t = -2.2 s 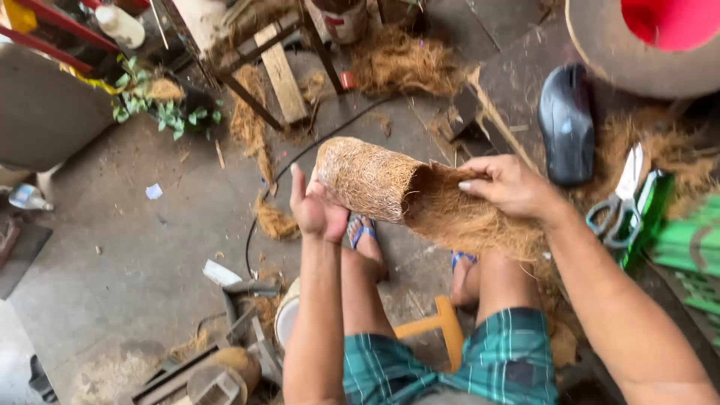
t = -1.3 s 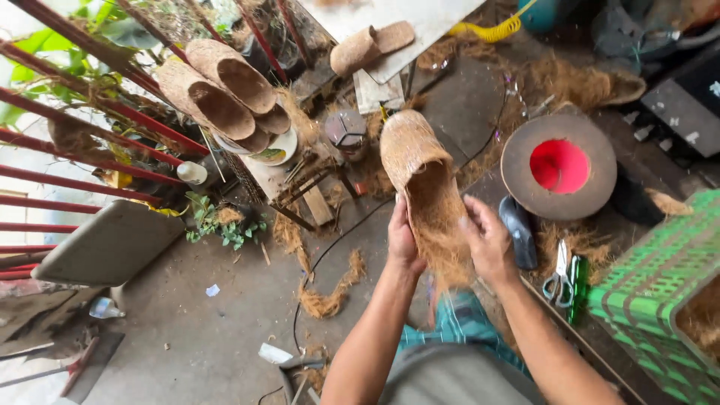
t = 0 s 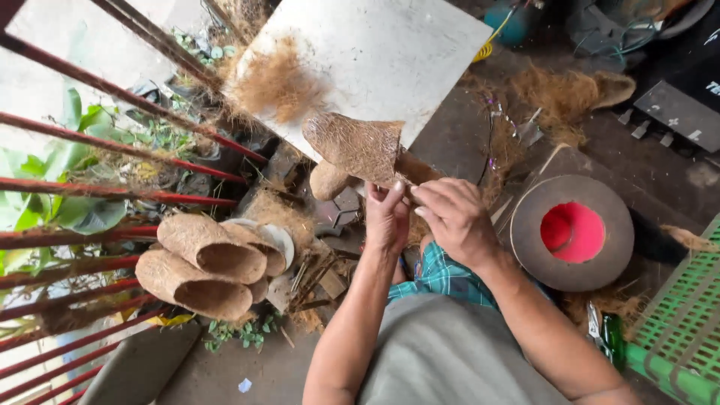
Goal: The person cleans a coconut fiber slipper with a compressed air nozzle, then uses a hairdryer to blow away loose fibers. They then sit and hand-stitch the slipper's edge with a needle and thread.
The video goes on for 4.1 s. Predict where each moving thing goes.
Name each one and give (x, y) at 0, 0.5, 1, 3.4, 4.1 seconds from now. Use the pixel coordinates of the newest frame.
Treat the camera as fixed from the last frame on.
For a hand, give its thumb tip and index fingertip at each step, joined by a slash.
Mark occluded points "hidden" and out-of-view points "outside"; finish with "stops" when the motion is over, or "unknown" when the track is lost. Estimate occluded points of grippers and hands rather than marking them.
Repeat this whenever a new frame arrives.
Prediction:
unfinished coconut fiber slipper: (369, 152) (378, 87) outside outside outside
left hand: (403, 183)/(385, 166) (418, 107)/(404, 102) (429, 26)/(409, 15) outside/(303, 5) outside
right hand: (419, 206)/(412, 191) (417, 140)/(417, 121) (464, 6)/outside unknown

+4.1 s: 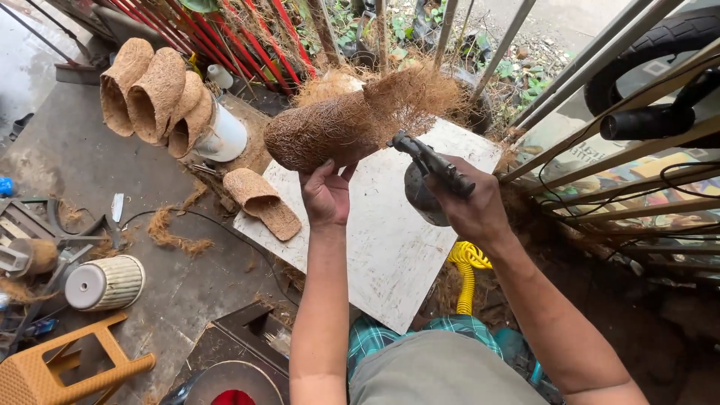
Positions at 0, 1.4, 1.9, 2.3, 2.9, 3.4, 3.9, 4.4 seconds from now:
unfinished coconut fiber slipper: (354, 124) (351, 133) (354, 153) (357, 188) (378, 191) (385, 191) (385, 194) (353, 159)
metal compressed air spray gun: (432, 180) (478, 170) (462, 198) (457, 203) (442, 196) (441, 196) (447, 188) (455, 199)
left hand: (332, 163)/(307, 142) (329, 169)/(306, 149) (306, 155)/(313, 156) (311, 154)/(326, 156) (340, 148)/(346, 160) (347, 150)/(350, 158) (348, 155)/(348, 162) (334, 170)/(318, 163)
right hand: (426, 178)/(425, 164) (478, 152)/(490, 173) (459, 201)/(465, 202) (447, 212)/(438, 190) (426, 213)/(420, 193) (427, 216)/(423, 197) (431, 203)/(432, 188) (447, 204)/(449, 187)

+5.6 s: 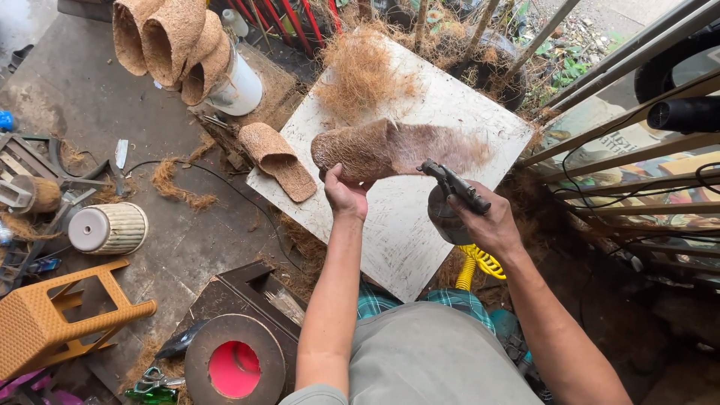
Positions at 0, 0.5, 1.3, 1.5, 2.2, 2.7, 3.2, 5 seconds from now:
unfinished coconut fiber slipper: (391, 151) (386, 145) (365, 142) (364, 142) (352, 146) (349, 139) (360, 130) (352, 209)
metal compressed air spray gun: (453, 202) (437, 201) (454, 197) (465, 193) (453, 183) (456, 183) (440, 192) hidden
left hand: (342, 166)/(337, 157) (335, 172)/(336, 157) (319, 172)/(324, 151) (318, 171)/(322, 150) (305, 145)/(308, 149) (303, 141)/(292, 126) (314, 147)/(301, 127) (280, 196)/(296, 177)
right hand: (448, 199)/(451, 191) (432, 194)/(435, 196) (447, 183)/(456, 200) (465, 178)/(473, 196) (445, 189)/(444, 181) (448, 190)/(446, 178) (434, 199)/(433, 190) unknown

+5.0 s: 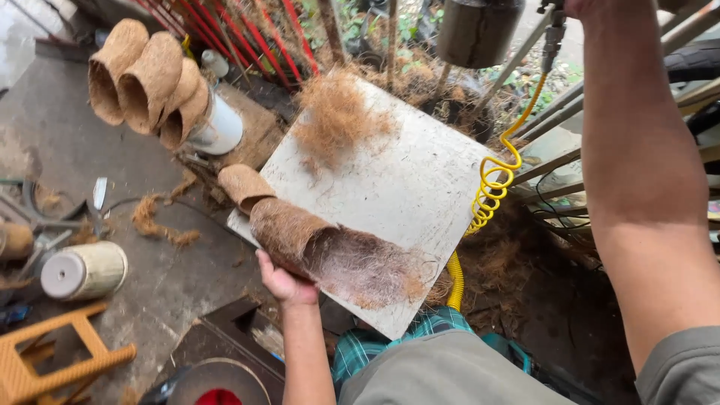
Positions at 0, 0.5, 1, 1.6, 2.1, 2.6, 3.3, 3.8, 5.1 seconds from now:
unfinished coconut fiber slipper: (332, 254) (397, 212) (462, 161) (483, 191) (460, 202) (446, 208) (360, 222) (346, 230) (357, 235)
black hair dryer: (692, 65) (692, 65) (692, 65) (660, 144) outside outside (430, 257) (404, 277) (425, 264)
left hand: (258, 246)/(275, 224) (345, 177)/(357, 166) (407, 120)/(416, 115) (429, 155)/(434, 142) (414, 168)/(420, 156) (390, 182)/(398, 167) (316, 208)/(340, 188) (295, 211)/(328, 194) (319, 215)/(349, 193)

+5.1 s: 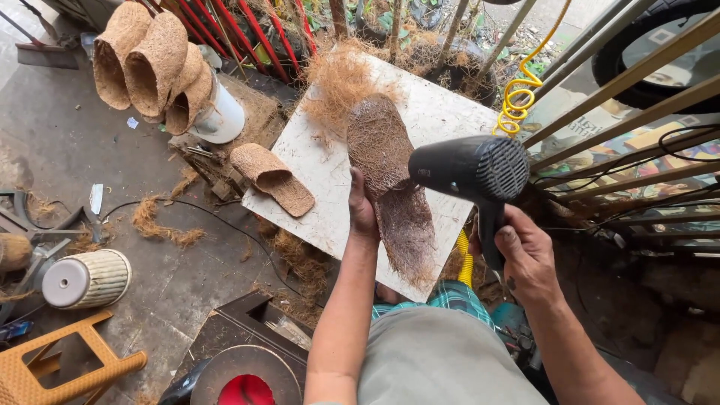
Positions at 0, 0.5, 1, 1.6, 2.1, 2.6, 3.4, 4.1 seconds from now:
unfinished coconut fiber slipper: (389, 182) (376, 172) (374, 175) (390, 184) (391, 187) (389, 189) (384, 178) (383, 169)
black hair dryer: (477, 175) (453, 197) (454, 188) (466, 177) (461, 177) (454, 184) (444, 196) (430, 203)
left hand: (352, 163)/(376, 143) (337, 163)/(353, 143) (324, 165)/(346, 146) (337, 163)/(375, 143) (340, 157)/(379, 138) (344, 151)/(383, 135) (339, 153)/(371, 137) (348, 150)/(372, 133)
right hand: (504, 227)/(478, 215) (480, 245)/(461, 228) (477, 237)/(458, 219) (478, 223)/(464, 210) (485, 221)/(469, 208) (482, 225)/(465, 207) (475, 236)/(461, 222) (462, 240)/(451, 228)

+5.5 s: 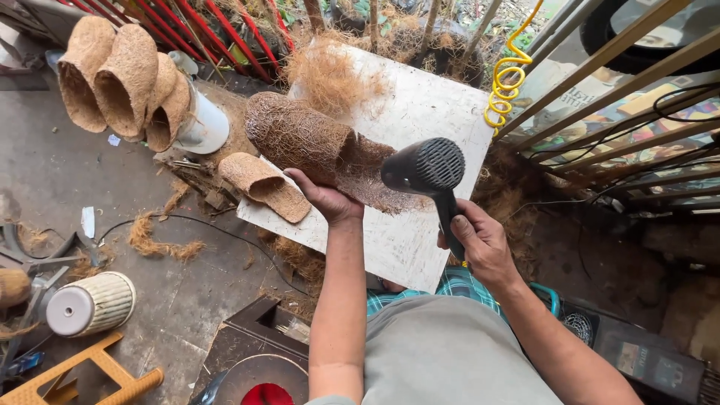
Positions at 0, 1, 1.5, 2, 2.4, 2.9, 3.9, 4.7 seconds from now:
unfinished coconut fiber slipper: (326, 151) (301, 141) (334, 125) (323, 139) (320, 139) (306, 146) (315, 138) (303, 150)
black hair dryer: (430, 172) (405, 170) (420, 167) (431, 174) (403, 176) (414, 182) (396, 175) (454, 168)
left hand: (286, 163)/(301, 136) (279, 158)/(258, 189) (296, 139)/(301, 105) (286, 154)/(290, 135) (285, 164)/(295, 131) (275, 162)/(273, 143) (275, 162)/(300, 127) (249, 173)/(257, 143)
right hand: (458, 217)/(440, 204) (437, 207)/(420, 196) (449, 211)/(437, 197) (462, 218)/(443, 206) (440, 220)/(419, 205) (449, 224)/(430, 212) (433, 216)/(412, 206) (477, 214)/(460, 200)

